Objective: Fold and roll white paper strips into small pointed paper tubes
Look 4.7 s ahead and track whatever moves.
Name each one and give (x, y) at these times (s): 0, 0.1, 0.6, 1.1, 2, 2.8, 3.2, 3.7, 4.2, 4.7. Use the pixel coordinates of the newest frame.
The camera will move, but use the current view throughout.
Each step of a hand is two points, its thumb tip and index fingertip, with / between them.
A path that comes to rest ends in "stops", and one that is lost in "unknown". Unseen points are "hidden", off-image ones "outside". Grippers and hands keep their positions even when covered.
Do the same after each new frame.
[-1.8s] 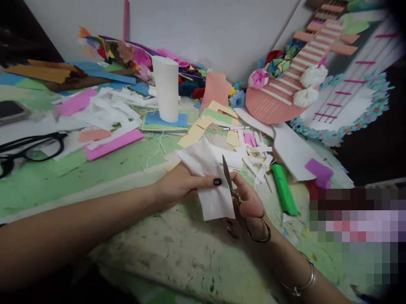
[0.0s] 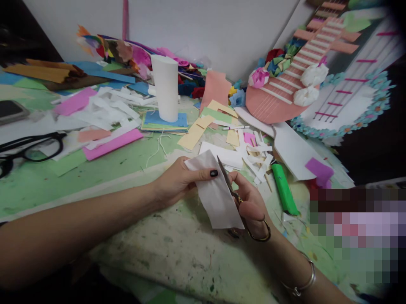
gold-handled scissors: (233, 195) (235, 195) (234, 195) (234, 194) (253, 173) stops
folded white paper strip: (216, 190) (216, 192) (217, 198) (218, 202) (193, 173) (176, 164) stops
folded white paper strip: (224, 155) (224, 155) (224, 155) (224, 155) (224, 155) (224, 155) (224, 155) (224, 155) (235, 158) (235, 158)
left hand: (221, 171)/(219, 170) (222, 174)/(219, 173) (225, 181)/(224, 178) (226, 184)/(226, 182) (207, 162)/(205, 156) (213, 155)/(216, 153) (214, 156)/(217, 147) (214, 143)/(217, 143) (216, 162)/(228, 150) (200, 157)/(215, 161)
right hand: (252, 211)/(228, 188) (254, 210)/(226, 187) (252, 207)/(228, 186) (245, 212)/(229, 187) (271, 165)/(244, 167) (268, 164)/(246, 170) stops

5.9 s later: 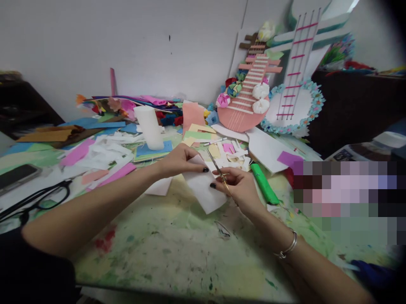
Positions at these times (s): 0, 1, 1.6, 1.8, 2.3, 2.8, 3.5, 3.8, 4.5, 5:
gold-handled scissors: (223, 177) (217, 183) (213, 187) (213, 186) stops
folded white paper strip: (204, 186) (186, 154) (184, 154) (189, 157) (193, 161) (193, 161) (190, 157) (189, 156) (191, 157) (193, 162)
left hand: (207, 169)/(205, 170) (193, 149)/(194, 142) (192, 149)/(192, 142) (197, 152)/(196, 145) (205, 168)/(204, 159) (205, 166)/(203, 159) (204, 165)/(201, 158) (204, 165)/(200, 157) (197, 151)/(201, 155) (199, 149)/(203, 156)
right hand: (211, 186)/(214, 174) (224, 179)/(202, 196) (224, 182)/(196, 205) (222, 181)/(197, 200) (222, 182)/(198, 194) (226, 184)/(199, 193) (216, 190)/(203, 198) (221, 184)/(203, 199) (221, 181)/(201, 198) (219, 182)/(199, 197)

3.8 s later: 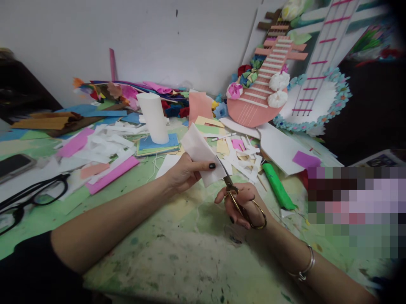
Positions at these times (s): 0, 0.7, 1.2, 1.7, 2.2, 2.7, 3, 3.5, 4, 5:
gold-handled scissors: (231, 187) (231, 187) (230, 189) (234, 186) (236, 186) (234, 185) (234, 186) (237, 187) (239, 184) (238, 190)
folded white paper strip: (203, 155) (204, 156) (206, 162) (212, 167) (213, 167) (209, 162) (210, 166) (215, 171) (218, 176) (218, 183)
left hand: (219, 166)/(213, 156) (211, 149)/(214, 153) (213, 147)/(216, 154) (219, 156)/(220, 160) (220, 155)/(218, 157) (214, 148)/(217, 147) (215, 147)/(212, 146) (220, 155)/(214, 150) (222, 157)/(219, 155) (225, 170)/(222, 164)
right hand: (242, 191)/(216, 204) (241, 187)/(213, 202) (238, 188)/(211, 201) (242, 187)/(220, 185) (246, 186)/(226, 176) (245, 186)/(224, 179) (248, 188)/(221, 179) (250, 188)/(221, 178) (251, 190)/(224, 180) (247, 197)/(226, 206)

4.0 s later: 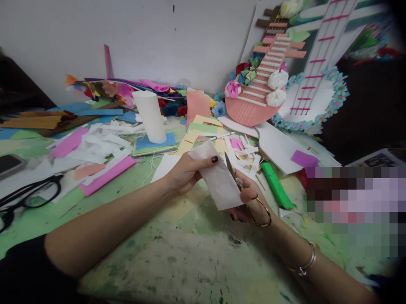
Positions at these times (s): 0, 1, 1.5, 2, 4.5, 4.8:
gold-handled scissors: (238, 184) (236, 191) (238, 190) (237, 189) (237, 185) (245, 176)
folded white paper strip: (216, 176) (217, 183) (220, 189) (220, 188) (220, 191) (190, 160)
left hand: (221, 157)/(217, 155) (224, 170)/(220, 164) (227, 172)/(222, 171) (226, 171)/(223, 168) (227, 175)/(226, 170) (202, 153)/(204, 146)
right hand: (250, 191)/(223, 180) (246, 198)/(224, 207) (245, 193)/(226, 204) (242, 198)/(229, 205) (249, 192)/(221, 188) (264, 174)/(228, 163)

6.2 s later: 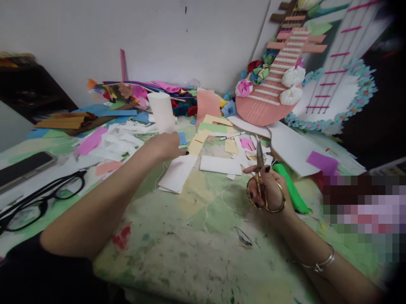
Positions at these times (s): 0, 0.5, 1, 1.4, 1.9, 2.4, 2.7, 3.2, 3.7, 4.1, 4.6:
gold-handled scissors: (261, 171) (257, 174) (250, 175) (244, 177) (256, 174) (255, 173) (255, 173) (254, 174) (251, 174) (249, 177) (257, 177)
folded white paper strip: (220, 165) (220, 165) (215, 133) (214, 130) (215, 135) (225, 143) (225, 145) (224, 144) (222, 142) (221, 142) (227, 149)
left hand: (188, 154)/(180, 148) (220, 169)/(217, 156) (218, 136)/(219, 135) (217, 133)/(219, 124) (221, 136)/(220, 122) (235, 150)/(233, 142) (238, 152)/(234, 143) (237, 152)/(234, 141) (233, 150)/(232, 140) (228, 144)/(226, 136) (237, 149)/(232, 143)
right hand: (264, 164)/(246, 172) (246, 171)/(243, 172) (244, 173)/(247, 174) (260, 178)/(241, 177) (289, 176)/(246, 179) (285, 181)/(245, 176) (285, 183)/(244, 175) (274, 184)/(244, 178) (265, 186)/(244, 180) (269, 190)/(243, 183) (278, 189)/(247, 180)

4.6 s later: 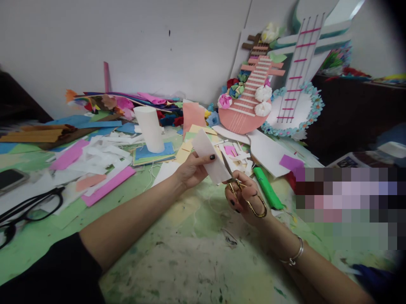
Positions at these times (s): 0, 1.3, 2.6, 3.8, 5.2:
gold-handled scissors: (235, 181) (237, 180) (239, 180) (253, 177) (255, 176)
folded white paper strip: (211, 157) (217, 165) (219, 169) (233, 169) (238, 173)
left hand: (218, 157)/(214, 151) (225, 165)/(223, 160) (220, 155)/(218, 151) (222, 156)/(211, 141) (220, 158)/(214, 151)
right hand: (250, 189)/(228, 184) (249, 189)/(232, 185) (253, 188)/(232, 186) (274, 178)/(237, 177) (274, 178)/(236, 175)

